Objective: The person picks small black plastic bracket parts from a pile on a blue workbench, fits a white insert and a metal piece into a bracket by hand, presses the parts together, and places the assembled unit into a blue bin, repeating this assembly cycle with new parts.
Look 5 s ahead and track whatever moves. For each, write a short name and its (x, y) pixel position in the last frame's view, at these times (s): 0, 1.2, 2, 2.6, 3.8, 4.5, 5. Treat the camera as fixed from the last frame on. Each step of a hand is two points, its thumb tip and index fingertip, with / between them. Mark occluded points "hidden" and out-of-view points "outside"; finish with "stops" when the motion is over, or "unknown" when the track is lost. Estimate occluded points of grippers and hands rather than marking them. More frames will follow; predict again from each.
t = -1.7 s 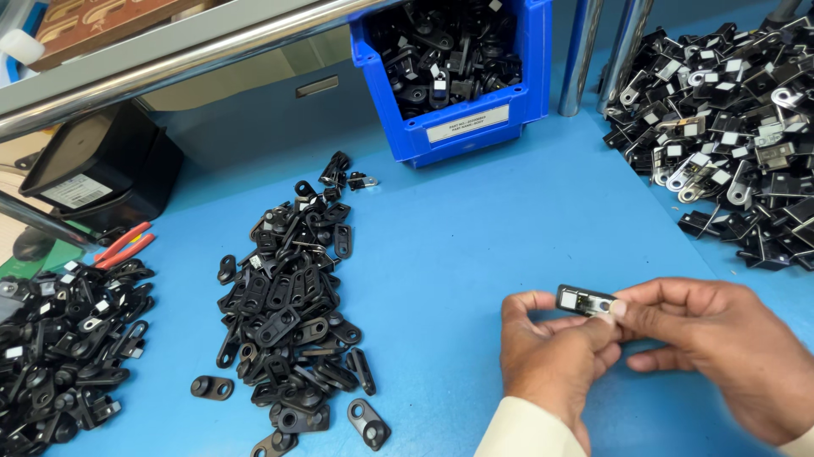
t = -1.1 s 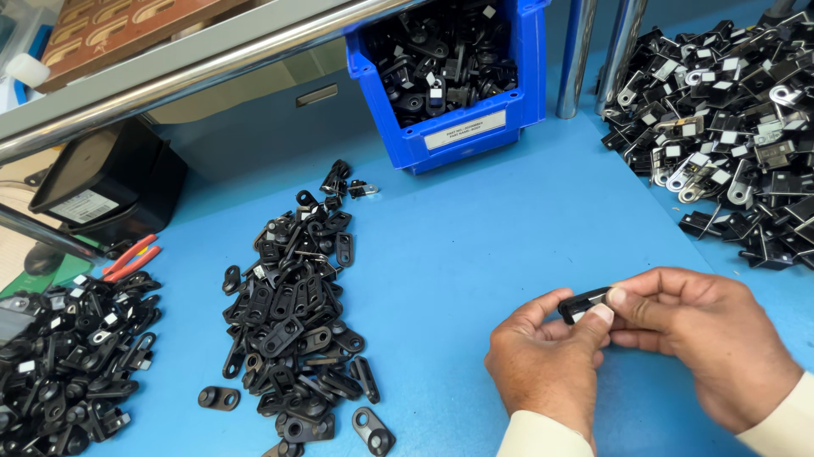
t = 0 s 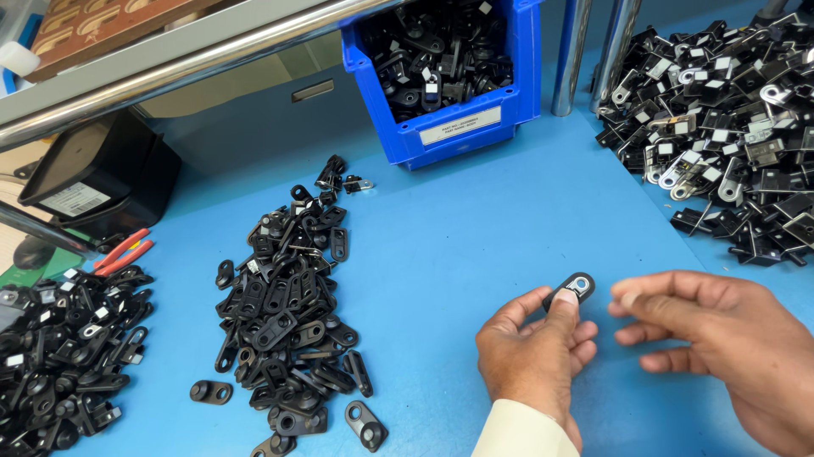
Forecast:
black rubber pad and metal bracket assembly: (571, 291) (459, 70) hidden hidden hidden hidden hidden
black oval rubber pad: (364, 425) (364, 425) (375, 404) (525, 315) (553, 325) (583, 335) (575, 326)
metal bracket with white insert: hidden hidden hidden (697, 208) (654, 271) (590, 310) (585, 312)
left hand: (566, 290)/(550, 294) (524, 349)/(522, 332) (426, 440)/(381, 394) (529, 320)/(524, 300) (533, 314)/(521, 296) (554, 316)/(553, 334) (570, 332)/(555, 336)
right hand: (635, 295)/(621, 305) (470, 47)/(469, 57) (559, 398)/(547, 384) (680, 217)/(684, 191) (647, 281)/(657, 257) (603, 329)/(600, 300) (597, 334)/(592, 299)

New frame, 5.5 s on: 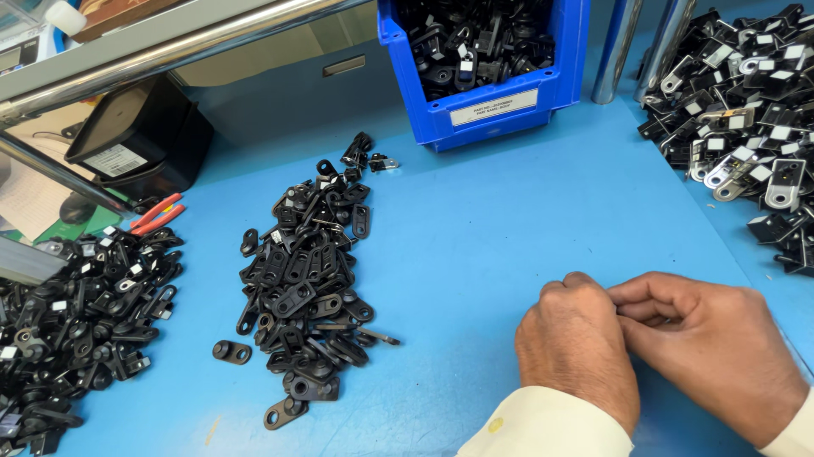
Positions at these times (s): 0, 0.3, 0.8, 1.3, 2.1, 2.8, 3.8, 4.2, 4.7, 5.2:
black oval rubber pad: (591, 312) (586, 306) (586, 323) (569, 303) (580, 303) (581, 296) (568, 289) (583, 296) (597, 287) (594, 284)
metal bracket with white insert: (602, 307) (597, 306) (588, 318) (574, 303) (589, 303) (586, 303) (569, 294) (596, 298) (609, 288) (607, 286)
left hand: (597, 332)/(585, 317) (589, 318)/(585, 296) (562, 317)/(555, 306) (579, 328)/(547, 290) (602, 324)/(575, 289) (589, 320)/(571, 286) (590, 292)/(548, 278) (588, 289)/(578, 283) (590, 279)/(581, 282) (588, 280)/(578, 278)
right hand: (617, 326)/(611, 303) (617, 308)/(609, 298) (599, 308)/(592, 295) (584, 297)/(577, 294) (602, 292)/(605, 316) (619, 308)/(614, 305) (608, 302)/(593, 300) (622, 288)/(612, 299) (640, 278)/(620, 285) (635, 289)/(619, 297)

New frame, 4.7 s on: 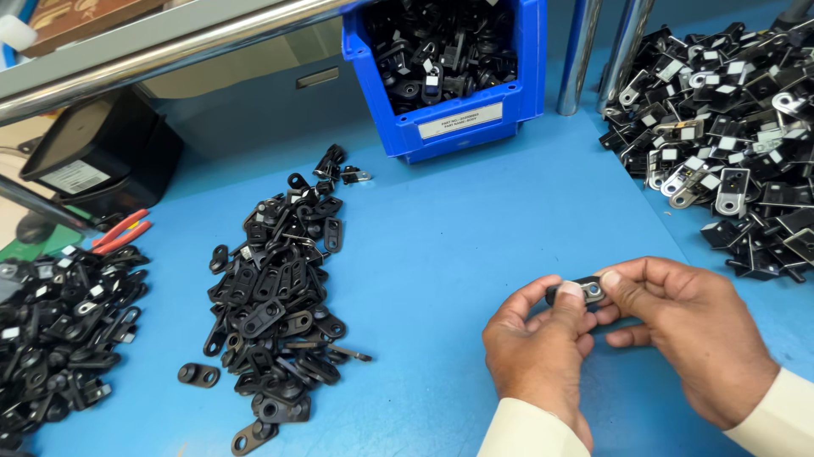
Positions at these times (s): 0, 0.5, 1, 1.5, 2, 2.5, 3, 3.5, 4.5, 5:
black oval rubber pad: (575, 291) (572, 287) (580, 289) (571, 289) (574, 311) (564, 274) hidden hidden hidden hidden
metal bracket with white insert: (586, 291) (585, 289) (580, 295) (571, 290) (572, 305) (564, 265) hidden hidden hidden hidden
black oval rubber pad: hidden hidden hidden hidden hidden hidden hidden hidden (502, 340) (539, 340)
metal bracket with white insert: hidden hidden hidden hidden hidden hidden hidden hidden (628, 244) (606, 257)
left hand: (567, 283)/(559, 286) (566, 284)/(556, 282) (548, 283)/(557, 292) (546, 284)/(552, 290) (537, 306)/(553, 306) (517, 328)/(524, 321) (401, 352)/(407, 338) (378, 324)/(389, 307) (491, 343)/(487, 328) (520, 328)/(516, 330)
right hand: (615, 280)/(597, 287) (611, 291)/(596, 299) (604, 297)/(587, 314) (601, 318)/(595, 315) (620, 301)/(606, 301) (588, 249)/(587, 246) (561, 226)/(560, 215) (641, 285)/(623, 272) (627, 256)/(618, 231) (611, 274)/(615, 246)

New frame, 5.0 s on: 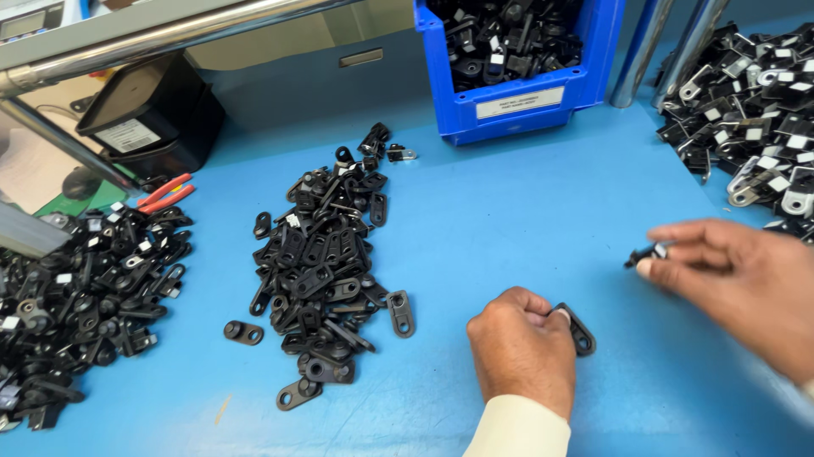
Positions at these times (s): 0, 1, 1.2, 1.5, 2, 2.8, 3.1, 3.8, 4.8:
black oval rubber pad: (576, 330) (590, 318) (589, 314) (587, 310) (584, 303) (586, 309) (583, 314) (591, 297) (584, 285)
metal bracket with white insert: (646, 255) (605, 328) (606, 316) (602, 302) (591, 307) (597, 311) (593, 318) (602, 300) (583, 288)
left hand: (557, 317)/(552, 319) (576, 309)/(577, 322) (590, 329)/(580, 319) (591, 332)/(592, 314) (577, 320)/(571, 304) (600, 324)/(582, 290) (581, 335)/(573, 301) (598, 323)/(589, 286) (600, 288)/(565, 277)
right hand: (651, 272)/(655, 244) (612, 345)/(608, 314) (612, 327)/(614, 307) (621, 308)/(614, 300) (617, 301)/(606, 299) (618, 307)/(612, 326) (620, 317)/(613, 325) (624, 310)/(612, 320) (630, 312)/(613, 299)

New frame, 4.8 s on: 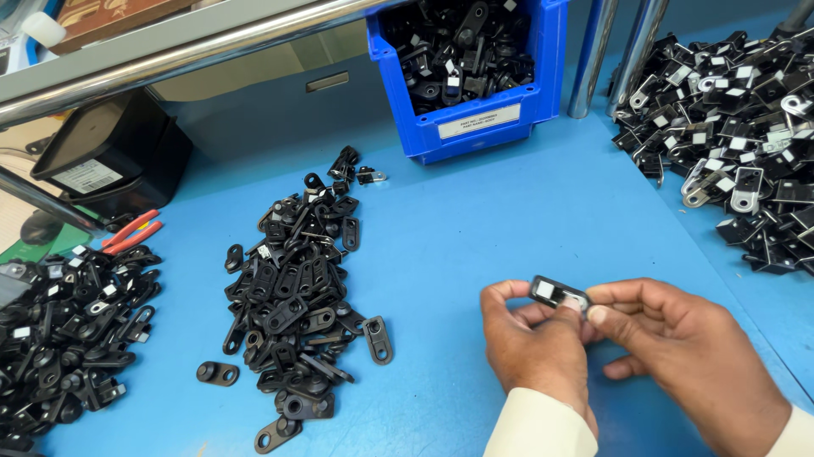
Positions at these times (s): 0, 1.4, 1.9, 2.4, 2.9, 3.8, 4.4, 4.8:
black oval rubber pad: (558, 293) (583, 296) (572, 302) (481, 125) hidden hidden hidden hidden
metal bracket with white insert: (558, 296) (590, 295) (574, 294) (485, 118) hidden hidden hidden hidden
black oval rubber pad: (378, 340) (378, 340) (378, 340) (378, 340) (378, 340) (504, 338) (537, 338) (534, 337)
metal bracket with white insert: hidden hidden hidden hidden hidden hidden (659, 244) (631, 258)
left hand: (573, 296)/(539, 288) (594, 295)/(574, 294) (573, 315)/(556, 290) (522, 355)/(507, 330) (379, 361)/(365, 338) (528, 346)/(496, 327) (536, 334)/(525, 324) (533, 342)/(525, 337)
right hand: (605, 315)/(589, 303) (615, 300)/(605, 310) (614, 290)/(601, 299) (512, 107)/(507, 109) (538, 224)/(539, 204) (648, 233)/(643, 219) (657, 243)/(638, 232) (631, 271)/(632, 238)

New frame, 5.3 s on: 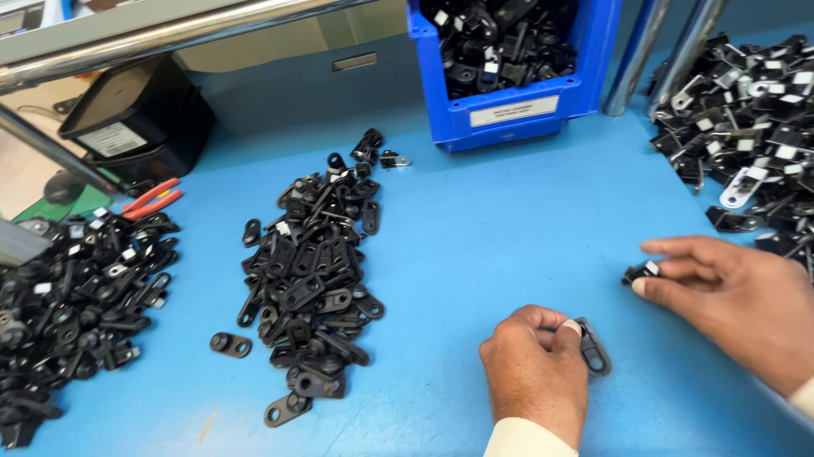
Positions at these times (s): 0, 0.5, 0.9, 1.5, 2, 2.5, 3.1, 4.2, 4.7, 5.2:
black oval rubber pad: (591, 347) (623, 339) (607, 323) (603, 316) (586, 305) (566, 305) (563, 299) (529, 298) (549, 291) (558, 305)
metal bracket with white insert: (641, 273) (632, 321) (621, 331) (612, 318) (596, 309) (573, 306) (572, 296) (533, 296) (551, 293) (562, 308)
left hand: (569, 330)/(566, 333) (594, 317)/(594, 331) (586, 313)/(587, 322) (597, 325)/(595, 311) (582, 317)/(566, 298) (562, 328)/(553, 296) (582, 316)/(553, 290) (545, 307)/(515, 272) (561, 307)/(540, 275) (566, 321)/(551, 289)
right hand: (647, 290)/(653, 255) (637, 339)/(641, 316) (620, 348)/(618, 310) (628, 314)/(625, 308) (622, 304)/(614, 300) (596, 293)/(588, 307) (591, 284)/(588, 312) (581, 296)/(573, 310) (588, 303)/(581, 298) (592, 303)/(585, 309)

